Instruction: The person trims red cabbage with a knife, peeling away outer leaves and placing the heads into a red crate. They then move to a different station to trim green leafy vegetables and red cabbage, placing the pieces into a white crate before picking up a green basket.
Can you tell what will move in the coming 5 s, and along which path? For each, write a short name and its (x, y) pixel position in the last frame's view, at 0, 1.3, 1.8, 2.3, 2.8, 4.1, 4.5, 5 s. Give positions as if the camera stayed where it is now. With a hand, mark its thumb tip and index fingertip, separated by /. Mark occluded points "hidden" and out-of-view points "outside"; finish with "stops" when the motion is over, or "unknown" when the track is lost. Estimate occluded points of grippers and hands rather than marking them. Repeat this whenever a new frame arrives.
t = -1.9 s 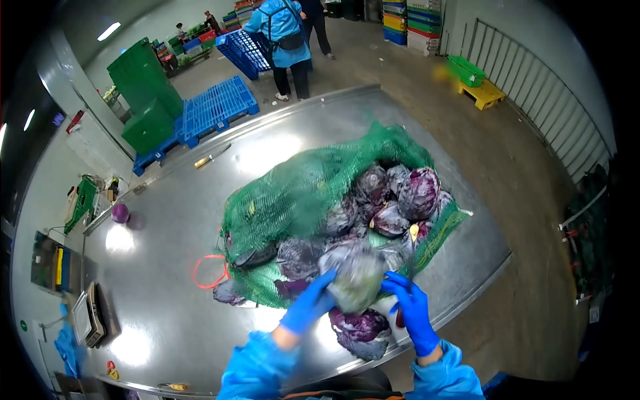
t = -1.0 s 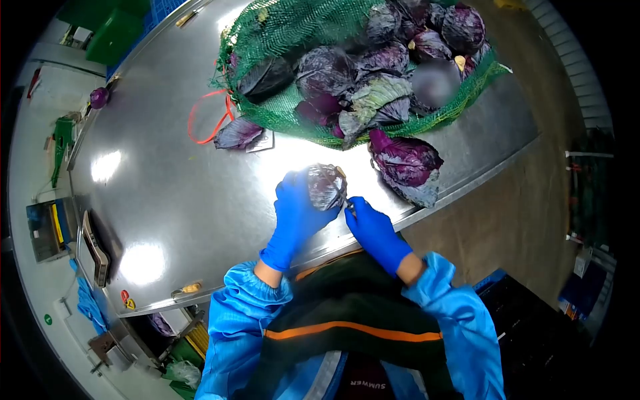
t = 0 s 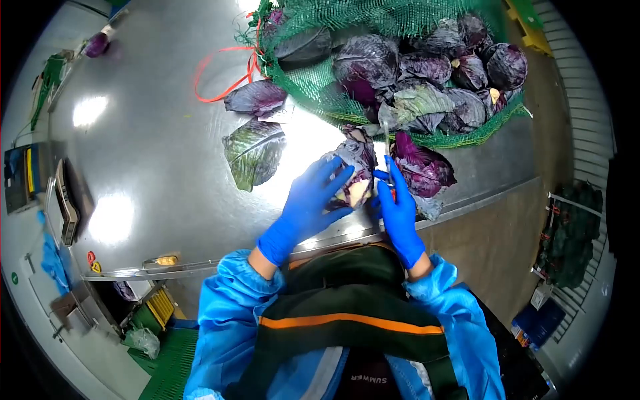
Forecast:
curved knife with red handle: (388, 160) (348, 189) (394, 137) (338, 194) (344, 182) (361, 192) (447, 176) (374, 185)
red cabbage head: (345, 180) (333, 199) (332, 223) (332, 215) (328, 214) (315, 207) (262, 197) (329, 201)
dark cupped cabbage leaf: hidden hidden (331, 118) (316, 78) stops
left hand: (347, 209)/(348, 167) (343, 216)/(325, 176) (336, 242)/(343, 203) (343, 232)/(321, 190) (331, 239)/(310, 190) (333, 238)/(284, 176) (266, 219)/(283, 168) (329, 226)/(308, 167)
right hand: (376, 187)/(383, 163) (360, 206)/(360, 185) (376, 148)/(380, 131) (353, 205)/(345, 188) (343, 189)/(345, 180) (362, 212)/(370, 183) (443, 158)/(440, 146) (377, 212)/(376, 186)

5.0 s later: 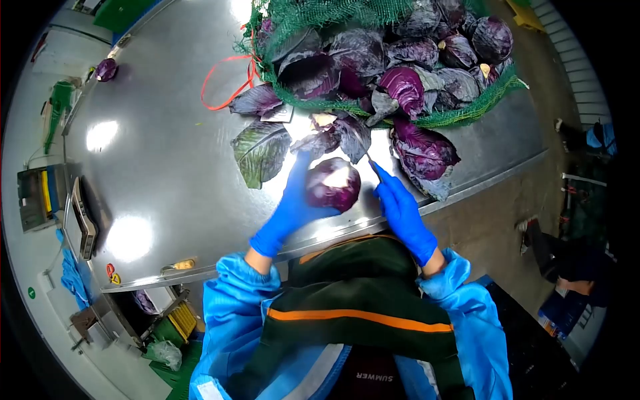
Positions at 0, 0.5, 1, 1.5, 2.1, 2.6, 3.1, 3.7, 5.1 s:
curved knife with red handle: (373, 164) (361, 165) (375, 160) (404, 138) (400, 128) (396, 124) (402, 139) (355, 142) (398, 133)
red cabbage head: (332, 185) (351, 180) (357, 179) (350, 216) (333, 198) (327, 199) (305, 186) (282, 170) (243, 189)
left hand: (335, 210)/(309, 155) (360, 200)/(339, 154) (360, 200)/(344, 155) (344, 247)/(328, 187) (336, 236)/(307, 178) (331, 238)/(304, 181) (288, 224)/(268, 168) (297, 216)/(223, 153) (296, 201)/(286, 167)
right hand: (379, 190)/(375, 165) (382, 200)/(376, 176) (377, 174)/(375, 153) (393, 150)/(392, 156) (380, 148)/(388, 131) (373, 146)/(373, 135) (386, 150)/(379, 160) (335, 182)/(333, 143) (391, 162)/(384, 152)

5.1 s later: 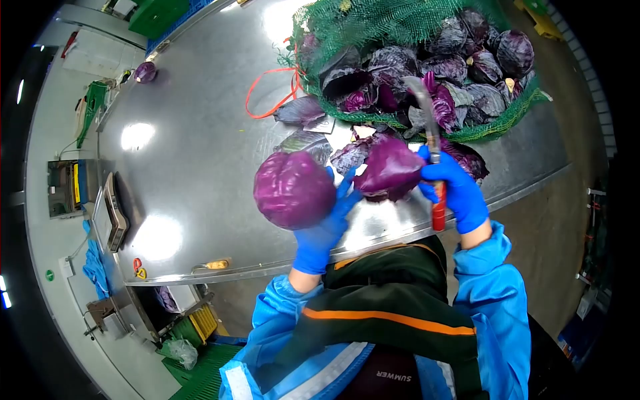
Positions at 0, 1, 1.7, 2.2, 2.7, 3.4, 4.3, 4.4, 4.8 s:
curved knife with red handle: (433, 145) (504, 69) (437, 172) (433, 196) (399, 191) (411, 159) (397, 184) (375, 180) (372, 146)
red cabbage head: (294, 189) (104, 132) stops
red cabbage head: (447, 36) (452, 18) (382, 193) (381, 185) (374, 179) (388, 170) (367, 193) stops
torn purple cabbage leaf: (388, 168) (494, 162) stops
left hand: (340, 205)/(331, 173) (465, 36)/(424, 6) (377, 222)/(363, 173) (383, 208)/(359, 163) (376, 195)/(357, 161) (384, 198)/(380, 147) (370, 214)/(353, 179) (375, 210)/(350, 176) (369, 212)/(355, 177)
right hand: (427, 171)/(421, 161) (497, 69)/(488, 63) (430, 193)/(428, 178) (430, 207)/(428, 180) (399, 195)/(402, 192) (414, 181)/(411, 168) (408, 204)/(402, 183) (393, 203)/(385, 183) (381, 160)/(378, 146)

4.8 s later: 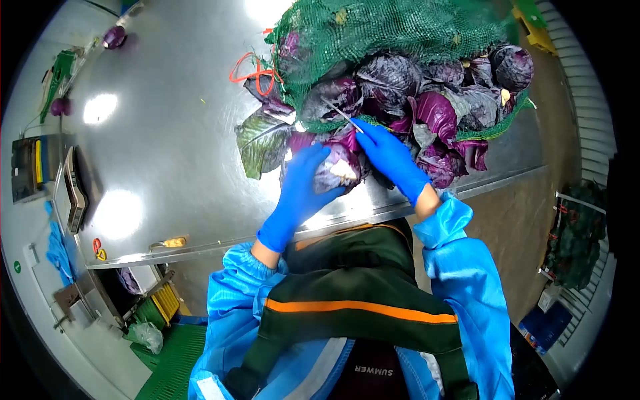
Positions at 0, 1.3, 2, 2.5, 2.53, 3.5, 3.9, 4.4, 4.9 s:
curved knife with red handle: (347, 119) (385, 129) (380, 145) (350, 149) (353, 148) (361, 151) (330, 147) (342, 125) (347, 148)
red cabbage head: (335, 166) (350, 156) (322, 162) (320, 161) (321, 163) (324, 159) (316, 164) (322, 153) (304, 181)
left hand: (340, 190)/(327, 150) (341, 171)/(334, 137) (328, 185)/(315, 142) (330, 182)/(303, 149) (330, 186)/(304, 154) (333, 176)/(315, 151) (323, 177)/(305, 152) (330, 176)/(312, 152) (312, 192)/(276, 170)
right hand: (356, 135)/(353, 120) (377, 150)/(385, 133) (375, 170)/(377, 142) (354, 174)/(355, 151) (354, 173)/(354, 150) (367, 175)/(362, 152) (357, 170)/(348, 149) (354, 145)/(346, 128) (343, 156)/(346, 155)

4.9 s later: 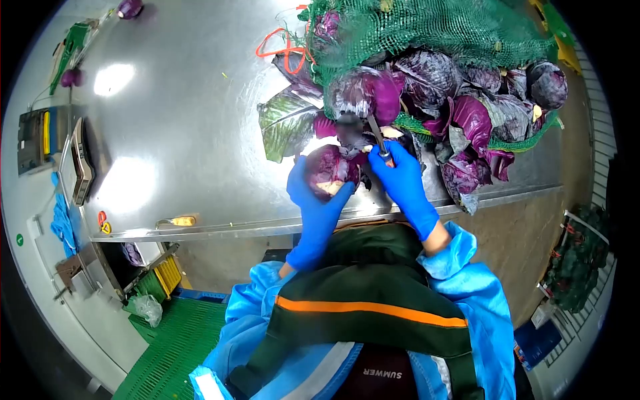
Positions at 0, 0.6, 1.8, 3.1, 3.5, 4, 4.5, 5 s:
curved knife with red handle: (380, 142) (382, 138) (400, 137) (428, 115) (446, 110) (379, 130) (388, 130) (395, 150)
red cabbage head: (331, 172) (342, 158) (332, 158) (321, 153) (290, 144) (305, 175) (321, 182) (314, 140)
left hand: (338, 184)/(303, 158) (354, 184)/(331, 138) (341, 197)/(307, 134) (312, 187)/(280, 139) (256, 172)/(289, 138) (266, 163)/(269, 133) (294, 201)/(287, 143) (281, 163)/(303, 133)
right hand: (375, 151)/(378, 149) (393, 175)/(390, 144) (383, 146)/(398, 116) (388, 146)/(397, 143) (412, 125)/(422, 105) (359, 179)/(372, 150) (378, 172)/(376, 161) (365, 157)/(375, 108)

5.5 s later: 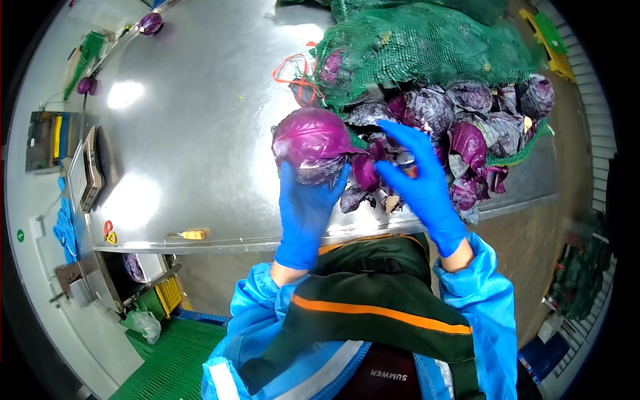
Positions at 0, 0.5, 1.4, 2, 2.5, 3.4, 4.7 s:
curved knife with red handle: (404, 160) (397, 147) (390, 156) (375, 172) (406, 152) (398, 185) (367, 174)
red cabbage head: (311, 145) (301, 144) (342, 171) (342, 177) (347, 179) (329, 169) (353, 176)
left hand: (285, 163)/(309, 141) (268, 171)/(307, 146) (331, 184)/(318, 151) (358, 216)/(318, 148) (362, 216)/(324, 146) (289, 176)/(327, 156) (361, 193)/(348, 154)
right hand: (382, 163)/(384, 131) (362, 181)/(366, 158) (367, 187)/(372, 149) (383, 182)/(384, 158) (389, 188)/(390, 167) (373, 187)/(384, 152) (389, 204)/(380, 182)

